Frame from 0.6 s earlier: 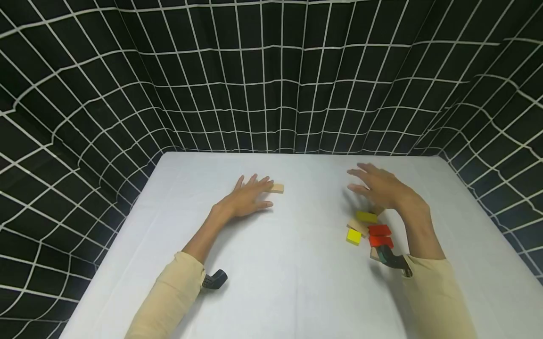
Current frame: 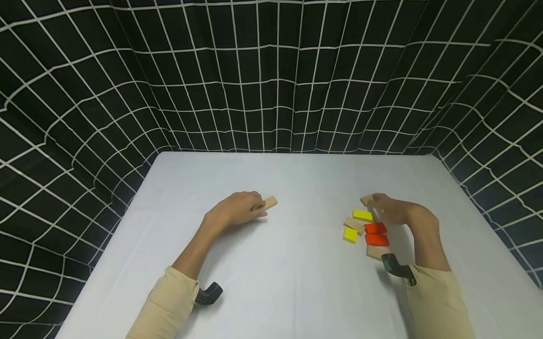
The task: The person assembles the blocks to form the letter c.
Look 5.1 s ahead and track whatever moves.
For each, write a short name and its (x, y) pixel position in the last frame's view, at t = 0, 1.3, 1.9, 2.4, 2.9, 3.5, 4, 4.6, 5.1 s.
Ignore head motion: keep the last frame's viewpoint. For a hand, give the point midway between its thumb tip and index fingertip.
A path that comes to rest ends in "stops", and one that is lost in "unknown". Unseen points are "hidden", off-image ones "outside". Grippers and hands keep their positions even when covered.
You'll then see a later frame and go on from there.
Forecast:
plain wooden block: (268, 203) (268, 209) (274, 221) (275, 222) (273, 226) (273, 227) (274, 224) stops
plain wooden block: (367, 201) (356, 192) (314, 196) (286, 207) (284, 208) (282, 209) (281, 206) stops
left hand: (269, 211) (269, 214) (278, 226) (280, 226) (280, 225) stops
right hand: (377, 210) (361, 193) (324, 202) (294, 208) (292, 208) (291, 209) (289, 205) stops

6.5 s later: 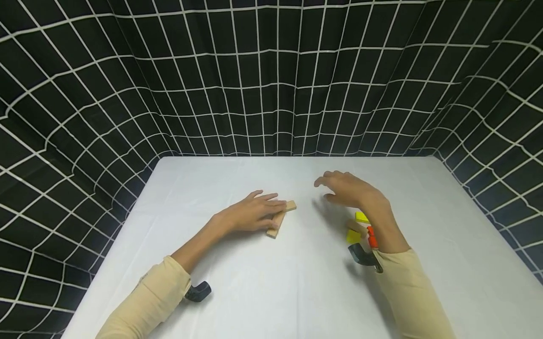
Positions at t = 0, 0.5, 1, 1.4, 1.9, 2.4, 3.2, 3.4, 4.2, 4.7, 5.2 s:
long yellow block: (362, 218) (362, 218) (362, 218) (362, 218) (362, 218) (362, 214) (362, 209) (359, 209) (335, 215) (334, 214) (328, 215)
right hand: (326, 194) (360, 193) (371, 201) (379, 205) (387, 217) unknown

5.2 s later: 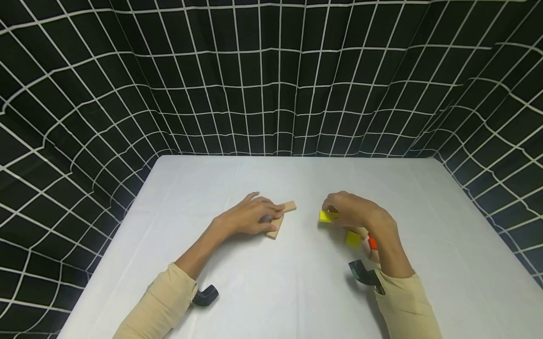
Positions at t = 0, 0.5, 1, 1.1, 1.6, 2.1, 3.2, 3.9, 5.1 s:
long yellow block: (328, 217) (319, 221) (292, 237) (287, 241) (276, 251) (273, 249) stops
right hand: (333, 220) (324, 225) (297, 240) (293, 243) (282, 255) (288, 263) stops

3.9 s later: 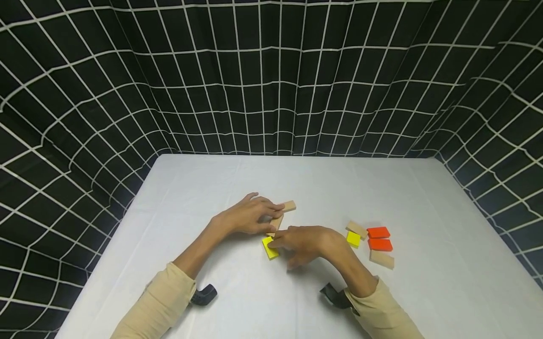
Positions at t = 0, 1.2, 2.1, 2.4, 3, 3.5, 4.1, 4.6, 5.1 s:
right hand: (286, 261) (285, 260) (285, 259) (285, 259) (286, 261) (301, 240) (335, 225) (372, 221) (387, 229)

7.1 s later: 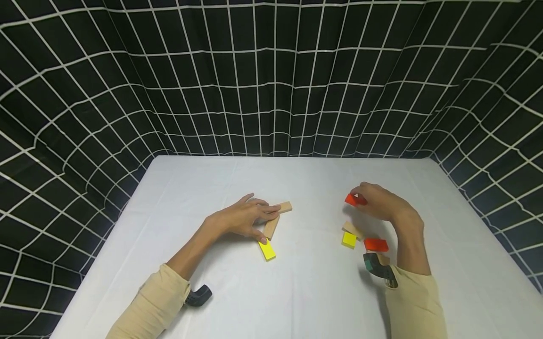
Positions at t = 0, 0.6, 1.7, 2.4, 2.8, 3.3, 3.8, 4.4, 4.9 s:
red block: (355, 201) (334, 194) (309, 206) (309, 207) (302, 205) stops
right hand: (359, 205) (340, 198) (317, 210) (315, 218) (309, 217) (306, 216) (306, 216) stops

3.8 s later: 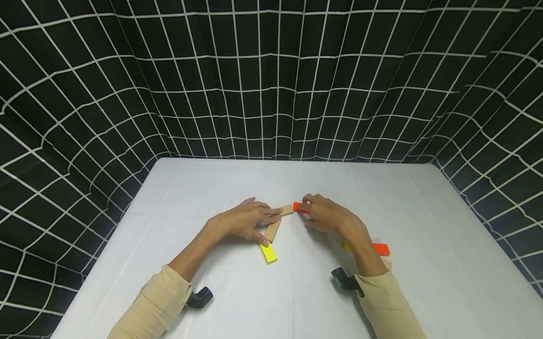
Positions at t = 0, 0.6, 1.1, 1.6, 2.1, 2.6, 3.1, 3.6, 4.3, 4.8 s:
right hand: (308, 219) (309, 220) (312, 217) (334, 212) (352, 224) (357, 228) (357, 225) (361, 227) stops

